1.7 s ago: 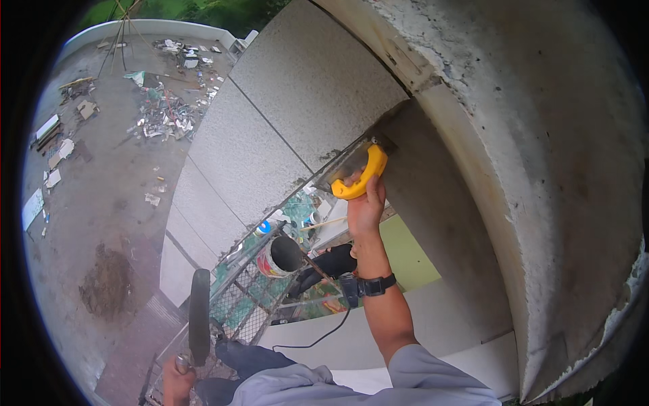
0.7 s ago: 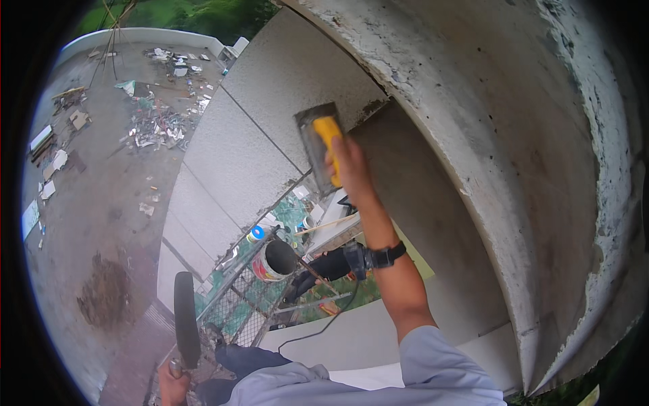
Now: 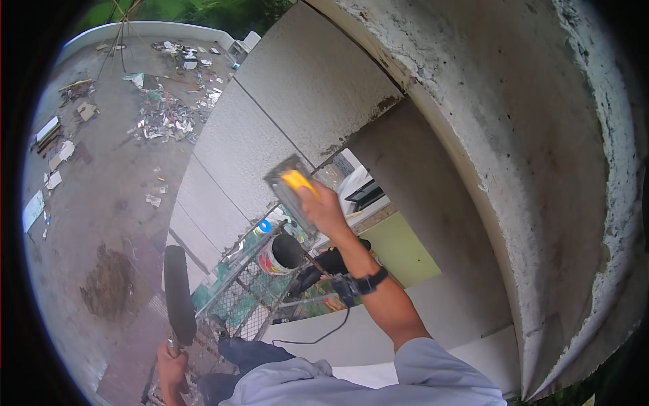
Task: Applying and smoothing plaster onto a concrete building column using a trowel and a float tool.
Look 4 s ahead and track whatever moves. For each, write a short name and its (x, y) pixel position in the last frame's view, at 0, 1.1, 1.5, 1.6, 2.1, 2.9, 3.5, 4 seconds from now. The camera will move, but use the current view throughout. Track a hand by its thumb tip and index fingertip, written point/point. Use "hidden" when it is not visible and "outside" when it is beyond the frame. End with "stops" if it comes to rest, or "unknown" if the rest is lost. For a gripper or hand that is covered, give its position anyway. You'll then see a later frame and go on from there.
yellow-handled plastering float: (297, 192) (244, 310) (278, 328) (284, 333) (291, 324) (288, 283) (287, 312) (292, 319)
steel trowel with wooden handle: (178, 300) (230, 330) (251, 320) (253, 316) (249, 298) (274, 271) (285, 253) (288, 251)
left hand: (183, 356)/(180, 348) (236, 372)/(233, 368) (249, 357)/(247, 355) (249, 351)/(247, 349) (243, 326)/(241, 324) (269, 286)/(265, 285) (286, 257)/(285, 257) (289, 254)/(288, 253)
right hand: (302, 188)/(300, 193) (254, 296)/(249, 311) (284, 324)/(284, 334) (290, 328)/(290, 337) (290, 332)/(294, 332) (291, 276)/(288, 281) (286, 311)/(286, 317) (291, 318)/(290, 323)

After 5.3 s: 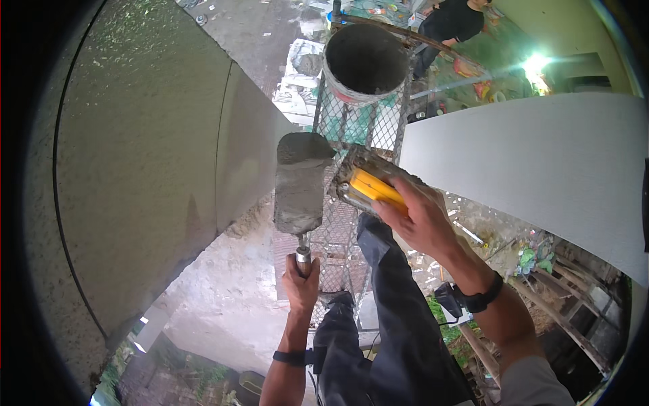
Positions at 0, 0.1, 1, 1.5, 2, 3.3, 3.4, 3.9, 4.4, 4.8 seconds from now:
yellow-handled plastering float: (380, 187) (368, 177) (292, 121) (347, 206) (359, 179) (255, 104) (257, 109) (308, 142) (357, 207) (362, 178)
steel trowel with wooden handle: (301, 195) (303, 194) (271, 261) (295, 236) (302, 192) (300, 265) (302, 263) (300, 261) (309, 244) (311, 218)
left hand: (316, 261)/(304, 265) (317, 262)/(305, 263) (310, 315)/(300, 317) (316, 299)/(305, 301) (320, 269)/(305, 272) (322, 319)/(314, 320) (322, 317)/(314, 320) (317, 315)/(308, 317) (315, 305)/(303, 301) (312, 288)/(300, 281)
right hand: (379, 204)/(390, 191) (368, 193)/(379, 181) (301, 109)/(295, 109) (349, 222)/(349, 192) (355, 195)/(355, 166) (263, 114)/(260, 100) (265, 120)/(261, 106) (311, 153)/(318, 139) (363, 224)/(357, 204) (364, 196)/(361, 176)

